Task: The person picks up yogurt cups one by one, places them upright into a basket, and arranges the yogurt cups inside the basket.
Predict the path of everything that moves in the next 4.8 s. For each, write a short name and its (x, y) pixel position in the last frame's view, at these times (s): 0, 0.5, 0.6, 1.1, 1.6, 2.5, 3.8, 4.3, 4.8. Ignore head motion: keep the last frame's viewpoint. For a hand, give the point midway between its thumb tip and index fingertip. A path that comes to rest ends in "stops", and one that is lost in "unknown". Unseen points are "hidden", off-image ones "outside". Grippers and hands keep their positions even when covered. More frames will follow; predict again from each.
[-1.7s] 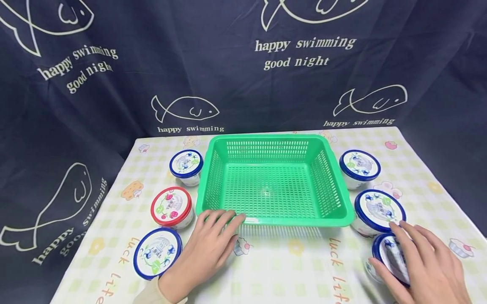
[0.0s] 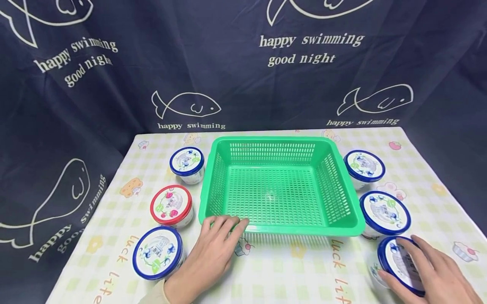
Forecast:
yogurt cup with blue lid: (400, 264) (401, 267) (401, 267) (402, 267) (402, 266) (412, 255) (412, 232) (401, 217) (384, 206)
right hand: (395, 256) (395, 257) (394, 256) (389, 254) (392, 260) (400, 246) (404, 221) (402, 209) (385, 201)

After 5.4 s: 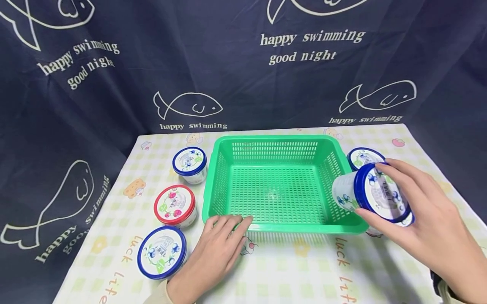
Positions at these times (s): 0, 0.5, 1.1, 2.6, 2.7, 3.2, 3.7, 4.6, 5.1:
yogurt cup with blue lid: (374, 193) (357, 187) (345, 177) (330, 162) (330, 162) (327, 160) (324, 160) (317, 161) (314, 161)
right hand: (373, 194) (355, 187) (342, 179) (328, 161) (327, 161) (324, 158) (320, 158) (313, 159) (309, 159)

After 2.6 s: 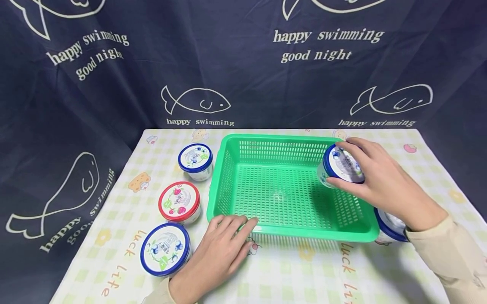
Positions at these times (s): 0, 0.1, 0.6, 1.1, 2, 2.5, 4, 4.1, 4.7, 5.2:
yogurt cup with blue lid: (342, 166) (341, 166) (339, 164) (335, 164) (327, 164) (323, 164) (319, 169) stops
right hand: (339, 165) (338, 165) (335, 162) (330, 161) (323, 162) (319, 161) (315, 167) (315, 167) (317, 168) (322, 172)

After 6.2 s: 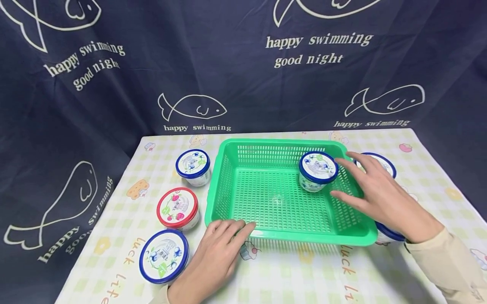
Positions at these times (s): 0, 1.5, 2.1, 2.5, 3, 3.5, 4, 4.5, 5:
yogurt cup with blue lid: (390, 227) (390, 227) (390, 227) (390, 227) (390, 227) (395, 220) (392, 217) stops
right hand: (339, 179) (365, 186) (380, 186) (381, 195) (380, 199) (379, 205) (383, 211) stops

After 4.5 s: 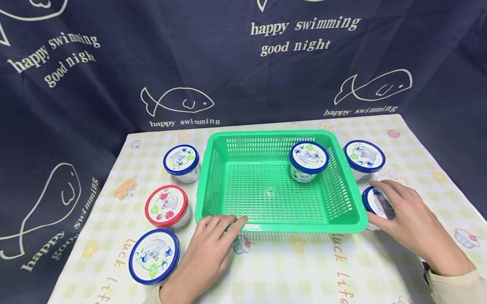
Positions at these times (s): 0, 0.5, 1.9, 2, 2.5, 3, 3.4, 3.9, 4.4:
yogurt cup with blue lid: (384, 208) (383, 207) (391, 204) (391, 204) (394, 201) (397, 199) (399, 195) stops
right hand: (372, 200) (372, 199) (383, 194) (383, 193) (385, 191) (388, 190) (393, 189) (389, 188) (393, 186)

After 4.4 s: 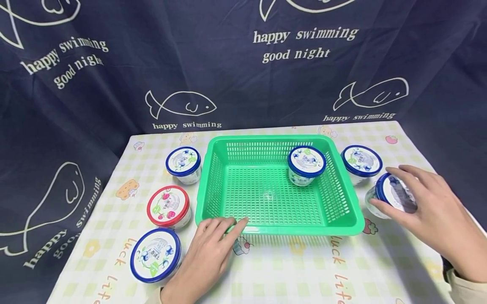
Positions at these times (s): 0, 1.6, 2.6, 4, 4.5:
yogurt cup with blue lid: (394, 196) (392, 180) (376, 179) (339, 193) (328, 198)
right hand: (389, 189) (385, 173) (367, 174) (328, 191) (316, 195)

